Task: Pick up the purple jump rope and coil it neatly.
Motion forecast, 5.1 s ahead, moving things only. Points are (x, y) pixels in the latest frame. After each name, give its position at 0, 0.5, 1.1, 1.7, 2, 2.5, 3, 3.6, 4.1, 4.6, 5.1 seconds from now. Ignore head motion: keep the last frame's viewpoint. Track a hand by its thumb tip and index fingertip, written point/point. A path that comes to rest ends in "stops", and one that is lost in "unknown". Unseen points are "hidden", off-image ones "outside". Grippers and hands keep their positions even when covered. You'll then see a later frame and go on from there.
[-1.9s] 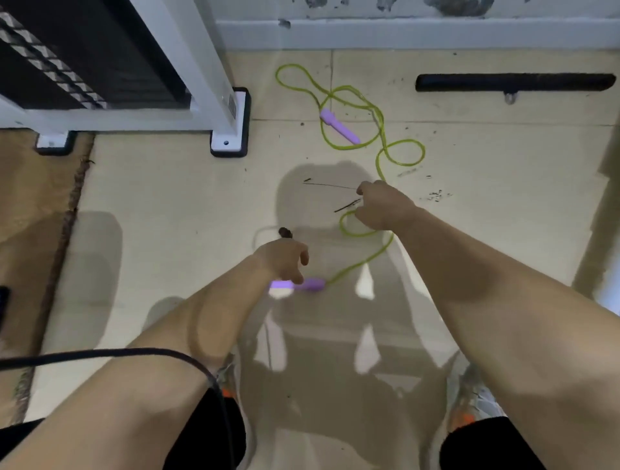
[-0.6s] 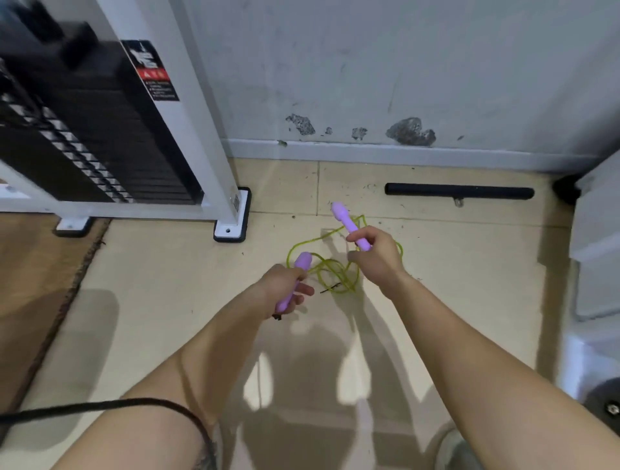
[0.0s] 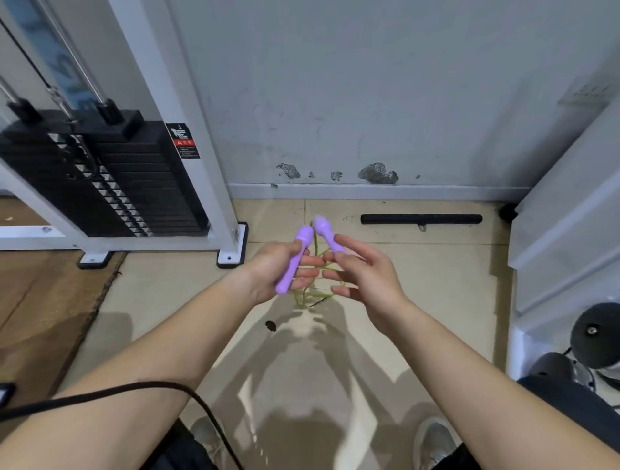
green jump rope with purple handles: (312, 254) (316, 263) (317, 247) (319, 245) (333, 233) (333, 284) (336, 278) (333, 298) (329, 298) (332, 306) (338, 307)
left hand: (301, 242)/(315, 254) (323, 251)/(322, 274) (298, 215)/(312, 225) (258, 218)/(262, 225) (268, 216)/(272, 226) (326, 280)/(319, 293) (329, 272)/(329, 282) (339, 266)/(344, 288) (341, 279)/(337, 288) (324, 308)/(327, 314) (335, 287)/(352, 303)
right hand: (334, 254)/(333, 239) (297, 297)/(316, 287) (342, 282)/(351, 303) (395, 228)/(394, 242) (407, 186)/(411, 201) (365, 281)/(348, 231) (348, 258)/(356, 276) (339, 271)/(355, 288) (344, 273)/(351, 276) (350, 282)/(355, 288) (350, 283)/(356, 278)

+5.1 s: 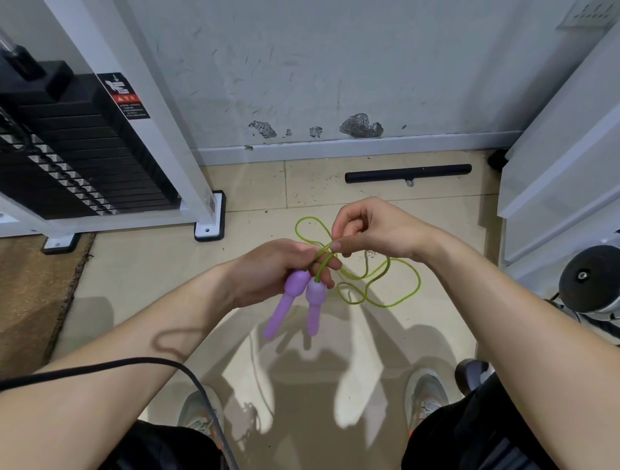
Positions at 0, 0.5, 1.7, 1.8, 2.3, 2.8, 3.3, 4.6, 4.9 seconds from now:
green jump rope with purple handles: (318, 276) (318, 289) (294, 259) (293, 251) (284, 250) (292, 244) (308, 225) (296, 264) (309, 270)
left hand: (314, 254)/(333, 271) (320, 269)/(334, 285) (288, 218)/(304, 216) (291, 217)/(306, 215) (267, 208)/(281, 208) (288, 228)/(293, 208) (293, 200)/(310, 211) (280, 240)/(281, 219) (299, 265)/(304, 228)
right hand: (330, 249)/(336, 242) (325, 262)/(329, 255) (303, 255)/(305, 257) (304, 244)/(298, 254) (294, 249)/(277, 225) (299, 241)/(286, 247) (290, 251)/(283, 205) (314, 252)/(331, 272) (315, 276)/(331, 262)

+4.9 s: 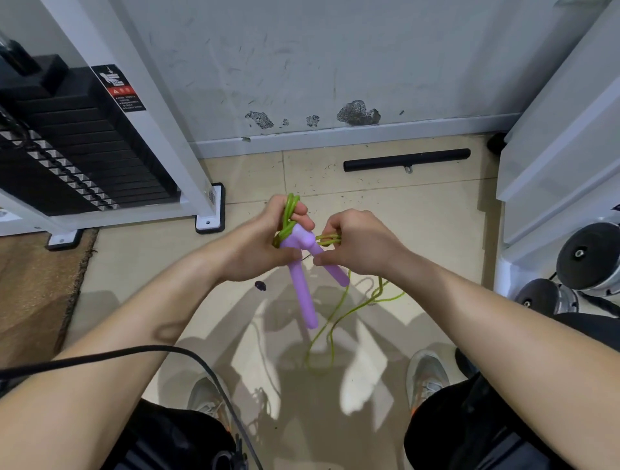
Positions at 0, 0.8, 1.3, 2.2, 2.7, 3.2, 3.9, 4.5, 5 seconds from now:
green jump rope with purple handles: (308, 254) (305, 203) (307, 192) (308, 227) (294, 188) (291, 180) (306, 238) (293, 198) (302, 185)
left hand: (298, 248)/(302, 213) (296, 214)/(277, 180) (283, 199)/(276, 188) (286, 227)/(291, 196) (283, 200)/(272, 166) (271, 184)/(251, 177) (275, 231)/(285, 206) (278, 200)/(251, 174) (272, 192)/(261, 185)
right hand: (314, 260)/(330, 246) (314, 219)/(312, 212) (310, 212)/(326, 247) (323, 226)/(325, 215) (319, 206)/(315, 202) (312, 224)/(303, 232) (339, 246)/(362, 240) (316, 218)/(301, 203) (311, 204)/(333, 222)

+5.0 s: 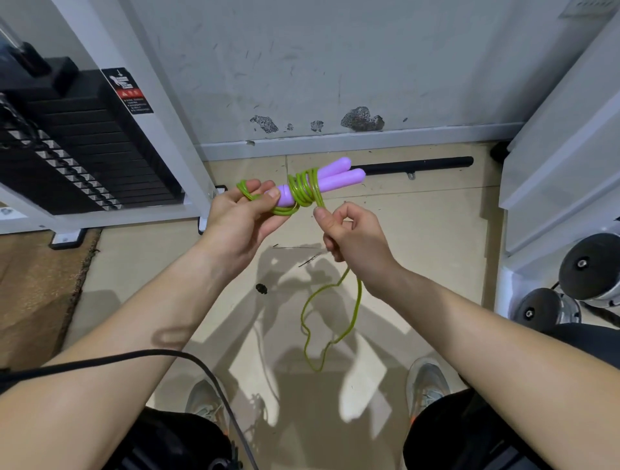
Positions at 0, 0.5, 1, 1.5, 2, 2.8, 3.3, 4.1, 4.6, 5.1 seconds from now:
green jump rope with purple handles: (306, 190) (306, 213) (309, 224) (297, 198) (299, 191) (317, 262) (309, 231) (309, 236) (305, 211) (305, 208)
left hand: (277, 196)/(265, 189) (270, 210)/(270, 186) (291, 223)/(280, 191) (273, 200)/(250, 188) (266, 196)/(270, 190) (289, 251)/(290, 226) (288, 226)/(276, 194) (290, 229)/(275, 204) (285, 213)/(262, 197) (275, 204)/(259, 197)
right hand: (315, 209)/(336, 227) (341, 231)/(343, 231) (349, 223)/(339, 229) (324, 221)/(319, 200) (341, 205)/(341, 223) (354, 277)/(363, 274) (343, 239)/(340, 237) (349, 239)/(340, 222) (333, 208)/(338, 185) (344, 198)/(338, 183)

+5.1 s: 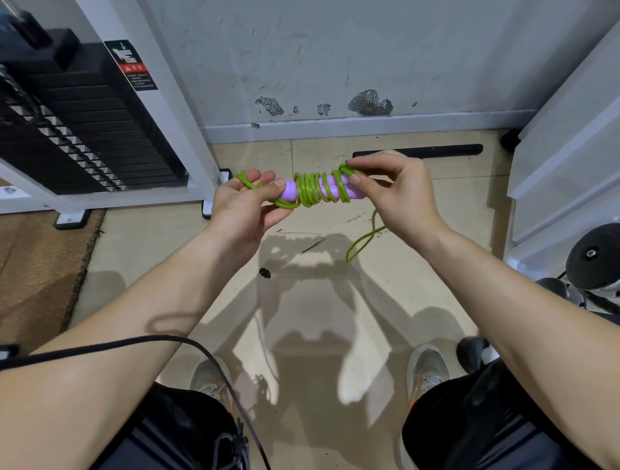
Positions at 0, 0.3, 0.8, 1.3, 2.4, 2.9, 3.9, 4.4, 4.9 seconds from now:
green jump rope with purple handles: (313, 189) (316, 188) (318, 191) (315, 184) (322, 166) (332, 172) (330, 169) (333, 166) (330, 161)
left hand: (283, 184)/(266, 178) (286, 184)/(273, 181) (281, 186)/(271, 180) (277, 181)/(272, 179) (287, 174)/(297, 182) (300, 181)/(309, 189) (299, 176)/(310, 187) (305, 175)/(315, 183) (298, 173)/(306, 177)
right hand: (353, 179)/(348, 163) (351, 179)/(351, 162) (360, 182)/(351, 165) (362, 172)/(358, 164) (359, 161)/(349, 125) (354, 150)/(356, 134) (363, 151)/(360, 138) (367, 136)/(361, 137) (364, 143)/(352, 141)

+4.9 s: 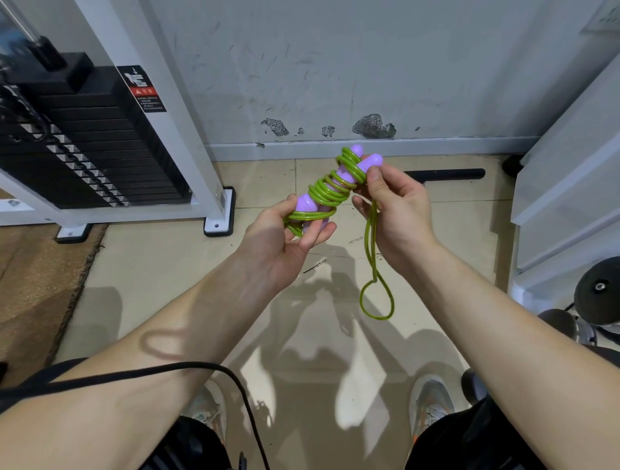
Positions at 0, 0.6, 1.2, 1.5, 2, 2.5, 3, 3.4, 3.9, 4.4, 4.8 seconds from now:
green jump rope with purple handles: (335, 189) (335, 192) (361, 204) (366, 208) (356, 220) (350, 218) (329, 227) (334, 235) (354, 259) (363, 273) (364, 281)
left hand: (303, 201)/(310, 204) (300, 196)/(311, 207) (319, 223)/(337, 221) (313, 243)/(327, 221) (373, 282)/(339, 234) (330, 239)/(325, 230) (325, 240)/(317, 238) (343, 250)/(326, 246) (343, 273)/(345, 255) (351, 285)/(334, 283) (327, 265)/(346, 268)
right hand: (369, 173)/(357, 170) (344, 201)/(354, 167) (345, 193)/(386, 178) (361, 196)/(388, 187) (356, 205)/(376, 206) (355, 204)/(355, 213) (331, 241)/(325, 222) (331, 250)/(335, 246) (331, 277)/(320, 246) (344, 301)/(325, 269) (331, 267)/(331, 270)

